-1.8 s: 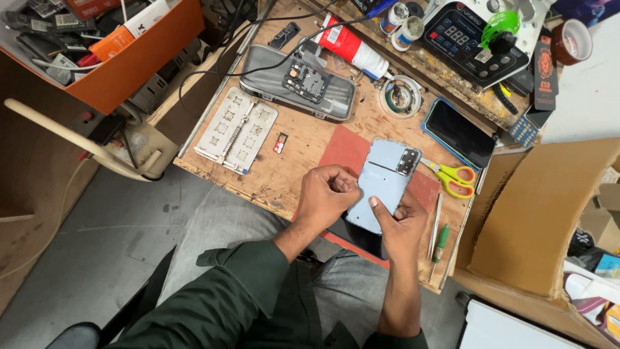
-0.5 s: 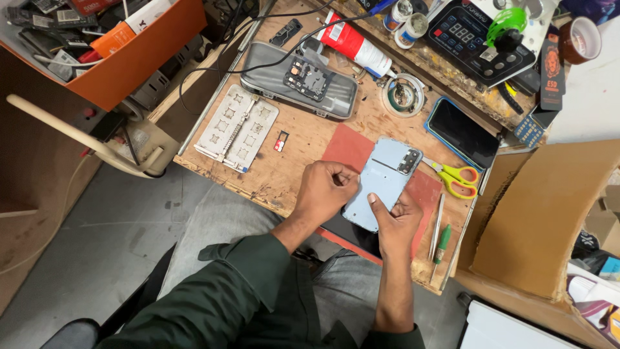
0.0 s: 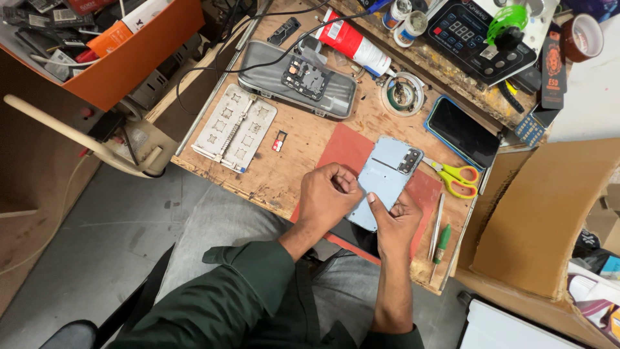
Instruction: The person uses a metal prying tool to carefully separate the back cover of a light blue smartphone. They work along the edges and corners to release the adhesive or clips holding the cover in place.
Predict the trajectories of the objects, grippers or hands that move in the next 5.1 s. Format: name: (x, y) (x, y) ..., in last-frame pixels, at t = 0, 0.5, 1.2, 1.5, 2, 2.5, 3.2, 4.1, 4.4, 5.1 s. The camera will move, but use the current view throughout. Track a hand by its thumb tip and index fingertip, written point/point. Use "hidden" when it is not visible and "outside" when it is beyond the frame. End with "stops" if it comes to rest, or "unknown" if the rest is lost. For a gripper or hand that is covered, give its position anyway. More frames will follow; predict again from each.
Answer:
left hand: (358, 188)/(351, 185) (349, 195)/(342, 192) (362, 177)/(355, 175) (354, 180)/(352, 176) (342, 181)/(337, 183) (344, 176)/(339, 182) (329, 194)/(321, 198) (354, 191)/(347, 190) (347, 193)/(338, 192) (356, 188)/(351, 189)

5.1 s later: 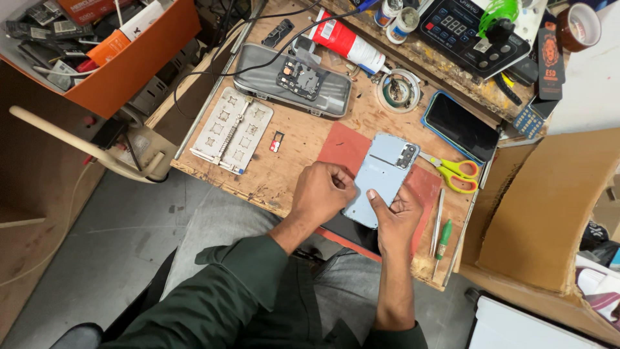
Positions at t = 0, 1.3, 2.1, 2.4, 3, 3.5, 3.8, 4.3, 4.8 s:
left hand: (353, 186)/(348, 187) (351, 189)/(344, 190) (330, 186)/(322, 187) (355, 189)/(348, 185) (341, 175)/(339, 178) (328, 176)/(325, 179) (345, 191)/(344, 189) (352, 193)/(344, 194) (346, 193)/(343, 193)

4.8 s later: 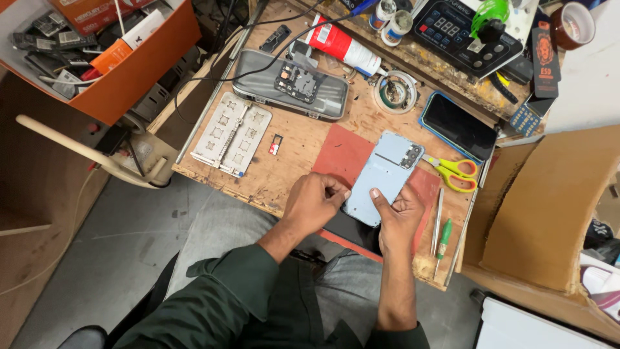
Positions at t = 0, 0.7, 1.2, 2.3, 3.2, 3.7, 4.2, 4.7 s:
left hand: (345, 193)/(342, 193) (345, 201)/(338, 198) (349, 199)/(342, 200) (347, 201)/(340, 202) (343, 197)/(341, 195) (348, 203)/(339, 203) (344, 194)/(334, 191) (334, 176)/(326, 179)

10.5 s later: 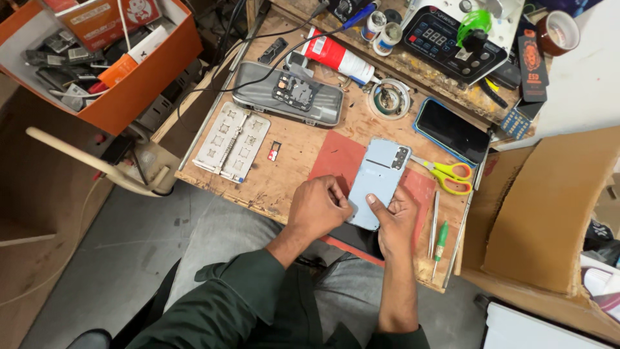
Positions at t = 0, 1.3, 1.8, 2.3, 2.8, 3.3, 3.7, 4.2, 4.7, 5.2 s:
light blue smartphone back cover: (377, 184) (395, 197) (357, 222) (335, 219) stops
left hand: (346, 204)/(336, 201) (319, 188)/(321, 159) (372, 224)/(369, 204) (350, 214)/(344, 207) (347, 214)/(343, 200) (346, 216)/(344, 203) stops
right hand: (368, 197)/(375, 182) (394, 226)/(404, 200) (393, 211)/(396, 186) (389, 186)/(390, 182) (354, 189)/(354, 180) (358, 187)/(354, 179) (358, 191)/(361, 189) (367, 185)/(369, 182) (410, 183)/(411, 188) (367, 192)/(363, 186)

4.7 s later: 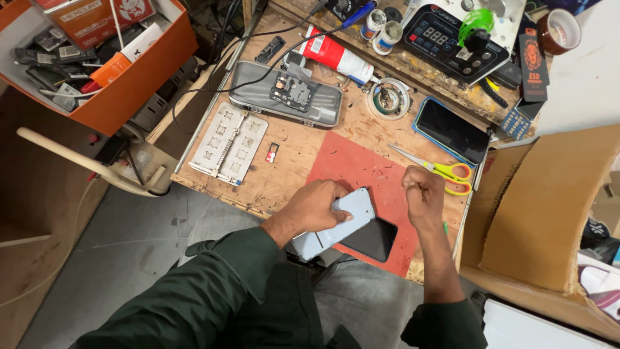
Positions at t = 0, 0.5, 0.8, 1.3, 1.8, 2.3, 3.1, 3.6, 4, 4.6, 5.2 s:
right hand: (410, 185)/(411, 189) (367, 193)/(362, 187) (368, 189)/(371, 188) (391, 182)/(392, 179) (363, 193)/(363, 191) (361, 199)/(361, 192) (363, 196)/(367, 194) (365, 190)/(363, 184) (380, 183)/(382, 181) (365, 193)/(363, 188) (368, 191)/(369, 187)

